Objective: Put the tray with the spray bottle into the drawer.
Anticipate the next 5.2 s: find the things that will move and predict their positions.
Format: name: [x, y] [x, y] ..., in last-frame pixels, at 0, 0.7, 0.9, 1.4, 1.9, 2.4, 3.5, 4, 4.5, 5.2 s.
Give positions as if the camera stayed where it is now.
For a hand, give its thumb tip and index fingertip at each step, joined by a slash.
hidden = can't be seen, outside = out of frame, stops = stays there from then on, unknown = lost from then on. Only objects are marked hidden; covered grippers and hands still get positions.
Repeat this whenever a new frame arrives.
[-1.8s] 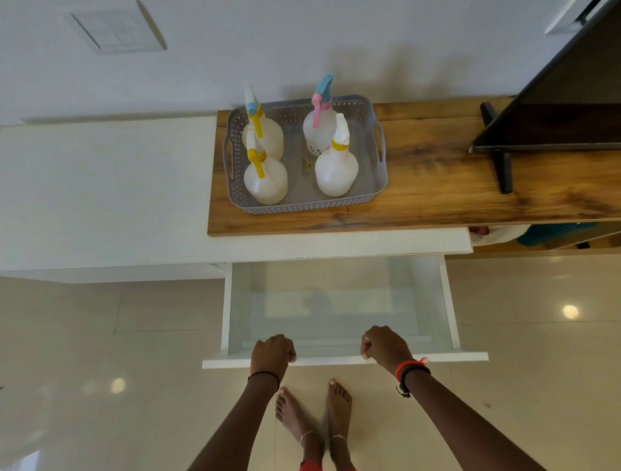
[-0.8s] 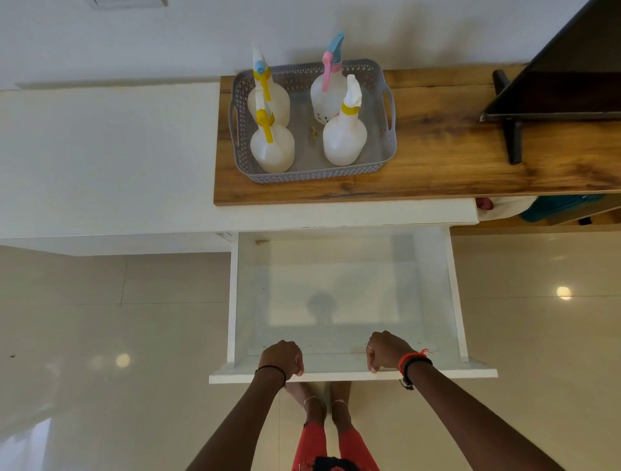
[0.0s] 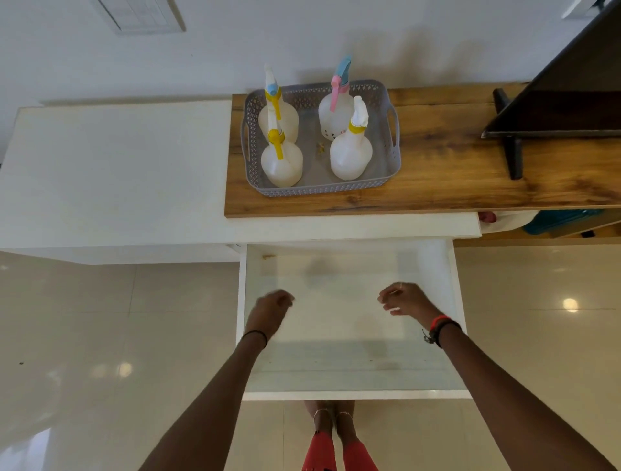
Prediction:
gray plastic tray with spray bottles: [319, 139] [319, 139] [319, 139] [322, 140] [325, 170] [336, 234] [346, 319] [341, 309] [338, 302] [338, 300]
left hand: [284, 303]/[293, 304] [222, 138]/[224, 139] [240, 133]/[245, 144] [246, 147]/[250, 148] [246, 173]/[251, 178] [249, 231]/[254, 235] [268, 312]/[274, 319] [277, 306]/[284, 312] [279, 303]/[285, 304] [280, 304]/[284, 302]
right hand: [383, 302]/[383, 300] [419, 131]/[417, 128] [404, 122]/[404, 125] [400, 133]/[391, 127] [405, 166]/[400, 171] [422, 224]/[416, 227] [427, 316]/[418, 314] [412, 307]/[406, 306] [403, 304]/[396, 303] [402, 303]/[395, 302]

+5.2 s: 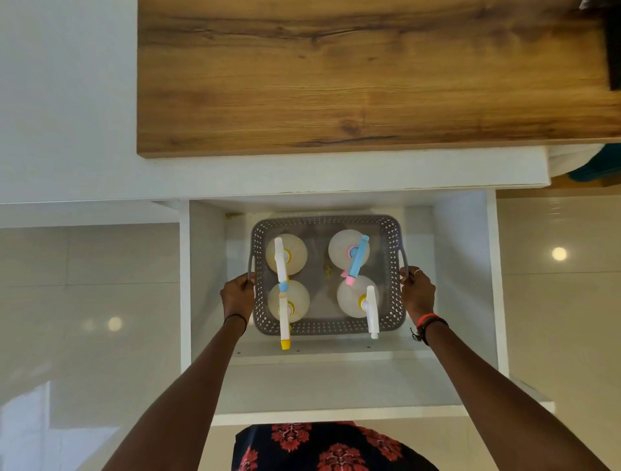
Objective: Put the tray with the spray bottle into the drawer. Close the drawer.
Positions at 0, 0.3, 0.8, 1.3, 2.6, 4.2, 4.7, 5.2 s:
white drawer: [342, 313] [342, 313] [342, 313] [343, 316] [346, 279] [344, 238] [344, 217] [344, 204]
gray plastic tray with spray bottles: [327, 275] [326, 277] [329, 213] [329, 213] [329, 213] [329, 213] [329, 213] hidden
left hand: [249, 280]/[255, 277] [250, 280]/[258, 281] [247, 319]/[251, 312] [313, 417]/[315, 392] [228, 335]/[199, 339] [239, 277]/[245, 279] [204, 252]/[236, 255] [198, 220]/[234, 228]
right hand: [411, 277]/[401, 275] [409, 277]/[404, 275] [430, 324]/[419, 323] [353, 423]/[354, 389] [414, 332]/[426, 328] [429, 281]/[418, 282] [459, 241]/[428, 246] [466, 205]/[431, 216]

